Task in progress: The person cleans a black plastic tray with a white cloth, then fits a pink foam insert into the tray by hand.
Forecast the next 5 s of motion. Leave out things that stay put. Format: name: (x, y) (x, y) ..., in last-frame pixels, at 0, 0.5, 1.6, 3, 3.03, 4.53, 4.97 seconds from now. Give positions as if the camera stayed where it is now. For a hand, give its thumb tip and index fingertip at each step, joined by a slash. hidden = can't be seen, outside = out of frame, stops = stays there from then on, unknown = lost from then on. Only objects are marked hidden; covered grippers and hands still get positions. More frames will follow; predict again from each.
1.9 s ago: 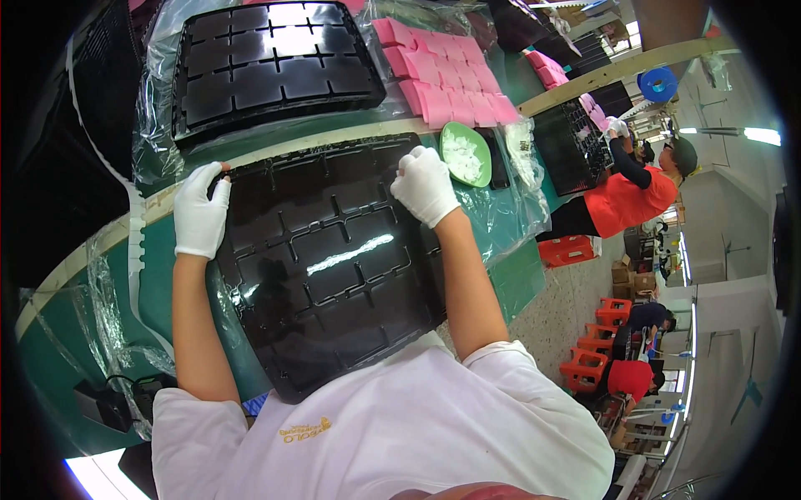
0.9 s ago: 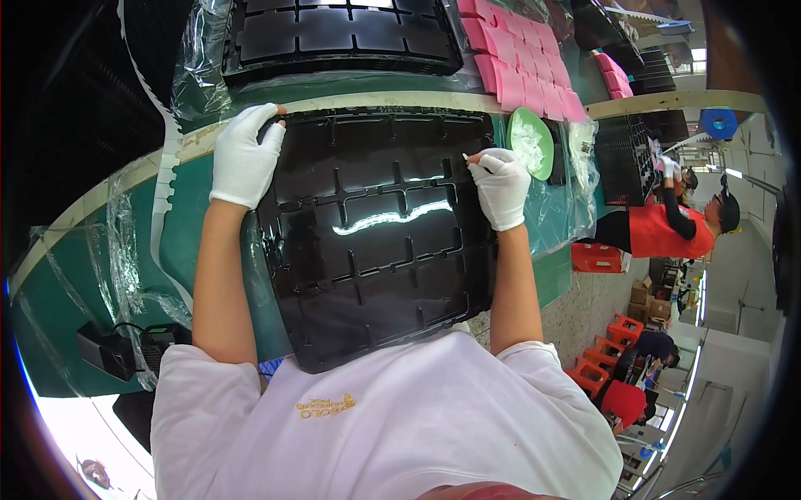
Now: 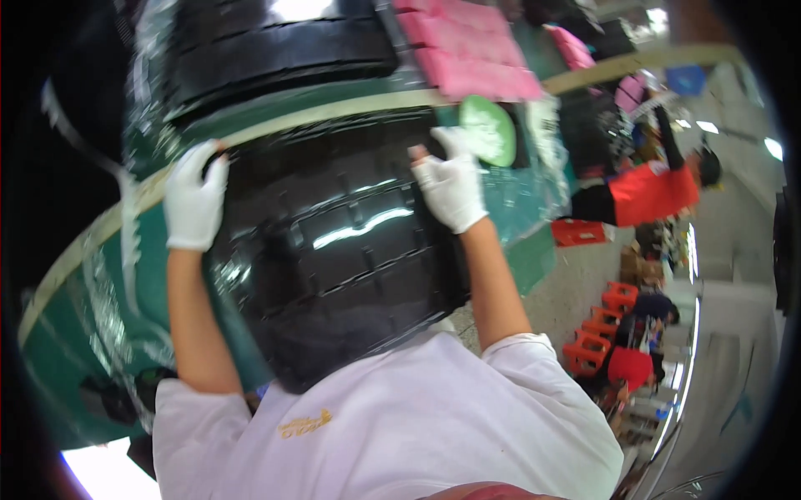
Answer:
black plastic tray: (338, 240) (342, 229) (337, 234) (333, 239) (334, 239) (283, 219) (284, 217)
bunch of white paper scraps: hidden hidden hidden hidden hidden (552, 182) (546, 166)
left hand: (221, 161)/(218, 148) (218, 166)/(219, 154) (232, 162)/(231, 150) (248, 179)/(247, 139) (250, 180)/(250, 143) (153, 154)/(154, 145) (154, 156)/(156, 150)
right hand: (420, 162)/(423, 158) (412, 164)/(411, 157) (423, 151)/(432, 151) (426, 153)/(435, 146) (424, 152)/(434, 146) (569, 198)/(573, 208) (555, 165)/(562, 173)

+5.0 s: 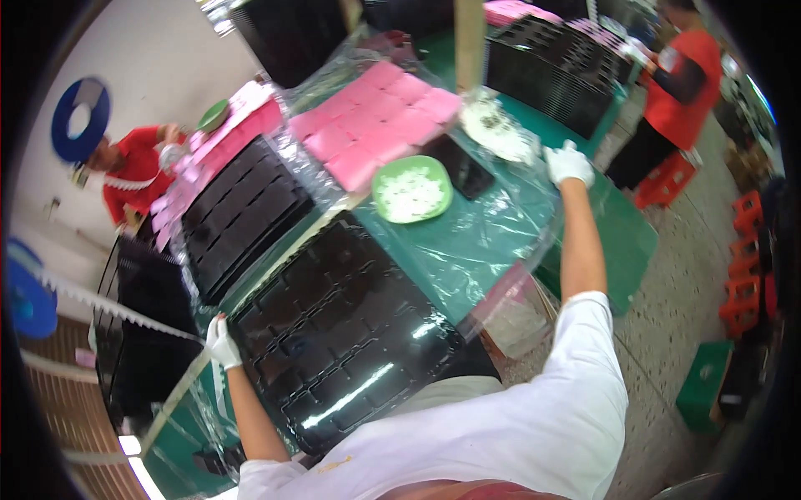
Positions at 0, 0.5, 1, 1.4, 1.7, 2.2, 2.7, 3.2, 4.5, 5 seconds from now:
black plastic tray: (338, 331) (329, 339) (336, 336) (335, 324) (339, 327) (342, 325) (344, 329) (343, 334) (330, 363) (330, 363)
pink foam insert sheet: (373, 119) (373, 119) (373, 119) (373, 119) (373, 119) (373, 119) hidden hidden (352, 129) (354, 206)
bunch of white paper scraps: (551, 155) (579, 160) (587, 259) (507, 351) (521, 329) (524, 329) hidden hidden hidden hidden
left hand: (223, 320)/(225, 316) (231, 316)/(232, 314) (219, 310)/(222, 307) (205, 307)/(208, 302) (204, 311)/(208, 307) (205, 307)/(209, 303) (204, 312)/(208, 307) (220, 313)/(222, 309) (226, 311)/(216, 304) (272, 230)/(298, 221)
right hand: (553, 148)/(572, 148) (585, 151)/(587, 156) (588, 257)/(589, 256) (512, 336)/(512, 340) (527, 316)/(523, 318) (537, 328)/(529, 321) (554, 323)/(549, 327) (575, 258)/(567, 255) (366, 99)/(375, 100) (360, 335)/(356, 335)

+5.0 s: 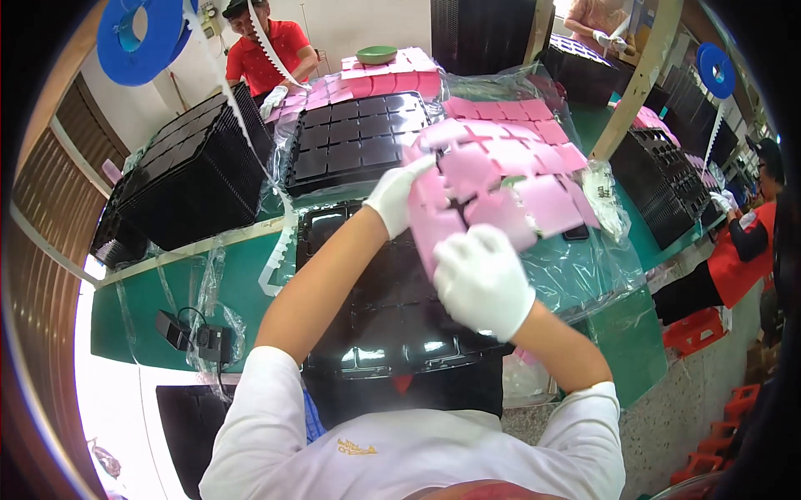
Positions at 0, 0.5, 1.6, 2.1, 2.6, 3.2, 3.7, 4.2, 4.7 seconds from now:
pink foam insert sheet: (494, 181) (443, 268) (385, 296) (340, 240) (427, 175) (420, 87) (385, 193) (357, 254) (365, 277)
small pink foam cross: hidden (413, 278) (460, 261) (497, 222) (520, 195) stops
left hand: (421, 154)/(442, 163) (366, 231)/(372, 210) (315, 237)/(314, 209) (349, 145)/(356, 65) (483, 142)/outside (245, 143)/(255, 101) (256, 170)/(265, 156) (266, 232)/(279, 209) (290, 237)/(294, 232)
right hand: (457, 277)/(457, 274) (540, 223)/(522, 216) (465, 262)/(460, 276) (515, 198)/(522, 183) (472, 265)/(396, 206) (606, 226)/(579, 222) (549, 171)/(539, 187) (426, 459)/(414, 431) (470, 371)/(461, 367)

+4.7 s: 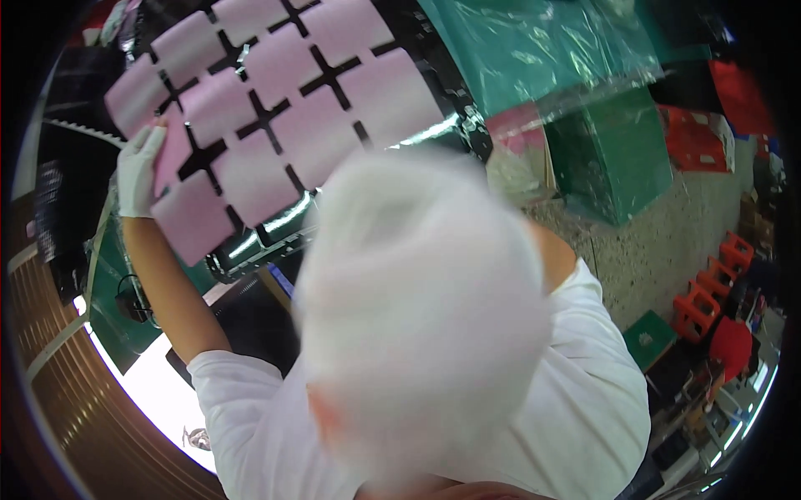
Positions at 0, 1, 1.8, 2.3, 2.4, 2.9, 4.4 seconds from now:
pink foam insert sheet: (269, 112) (183, 138) (288, 103) stops
left hand: (160, 130)/(166, 120) (83, 298)/(85, 264) (195, 142)/(193, 148) (192, 145)/(193, 146) (192, 144)/(192, 146) (196, 147)/(195, 155) (197, 149)/(196, 160)
right hand: (354, 312)/(332, 296) outside (423, 42)/(436, 43) (423, 61)/(436, 60) (424, 60)/(436, 61) (424, 51)/(433, 50) (416, 50)/(427, 43)

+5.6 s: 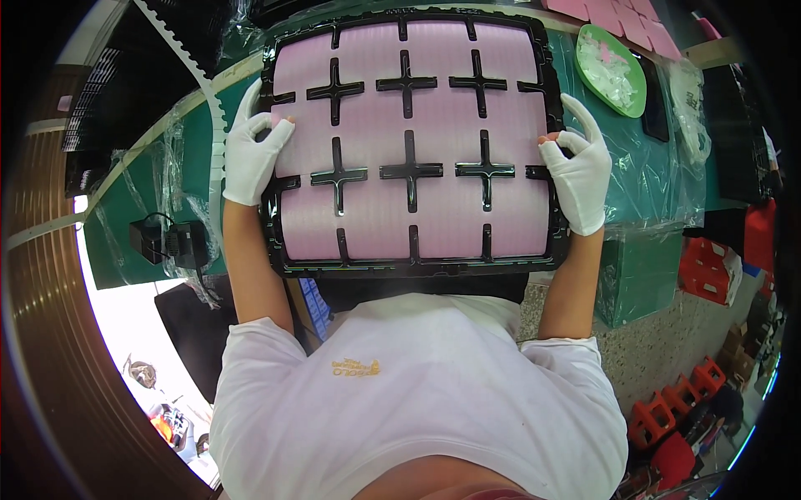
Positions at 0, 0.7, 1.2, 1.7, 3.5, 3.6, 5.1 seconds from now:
left hand: (294, 122)/(287, 127) (295, 122)/(289, 128) (227, 130)/(220, 111) (449, 115)/(446, 42) (365, 101)/(332, 57) (364, 100)/(328, 58) (325, 97)/(296, 55)
right hand: (545, 142)/(552, 143) (545, 142)/(551, 143) (596, 143)/(602, 127) (534, 64)/outside (481, 105)/(506, 36) (482, 105)/(511, 36) (506, 268)/(527, 145)

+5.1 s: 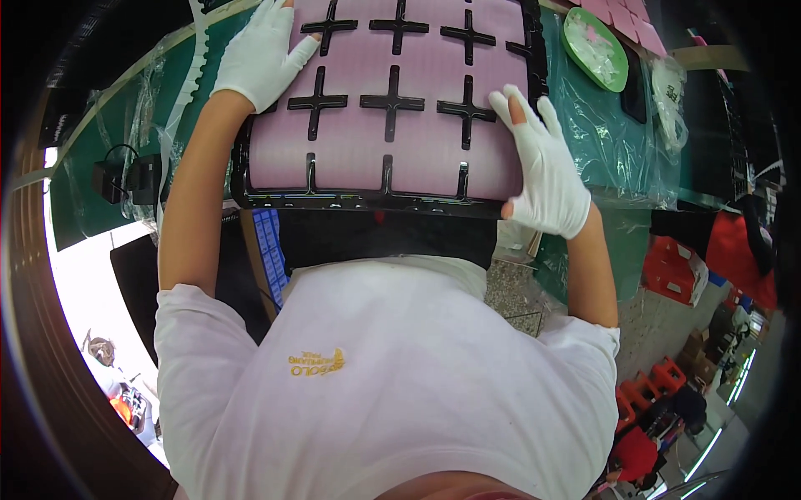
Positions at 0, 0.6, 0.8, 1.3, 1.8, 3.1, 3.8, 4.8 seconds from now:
black plastic tray: (394, 77) (399, 69) (401, 63) (402, 67) (395, 57) (372, 42) stops
pink foam insert sheet: (394, 69) (400, 60) (402, 55) (404, 61) (392, 50) (369, 40) stops
white notched tape strip: (193, 77) (193, 77) (193, 77) (193, 77) (193, 77) (219, 58) (217, 51) (217, 51)
left hand: (315, 35)/outside (311, 33)/outside (307, 31)/outside (312, 23)/outside (323, 20)/outside (574, 296)/(577, 250) (276, 213)/(264, 210) (250, 81)/(248, 80)
right hand: (483, 211)/(512, 89) (506, 196)/(550, 84) (497, 205)/(534, 83) (508, 201)/(513, 95) (517, 192)/(513, 138) (220, 176)/(226, 175) (312, 135)/(300, 133) (330, 162)/(310, 141)

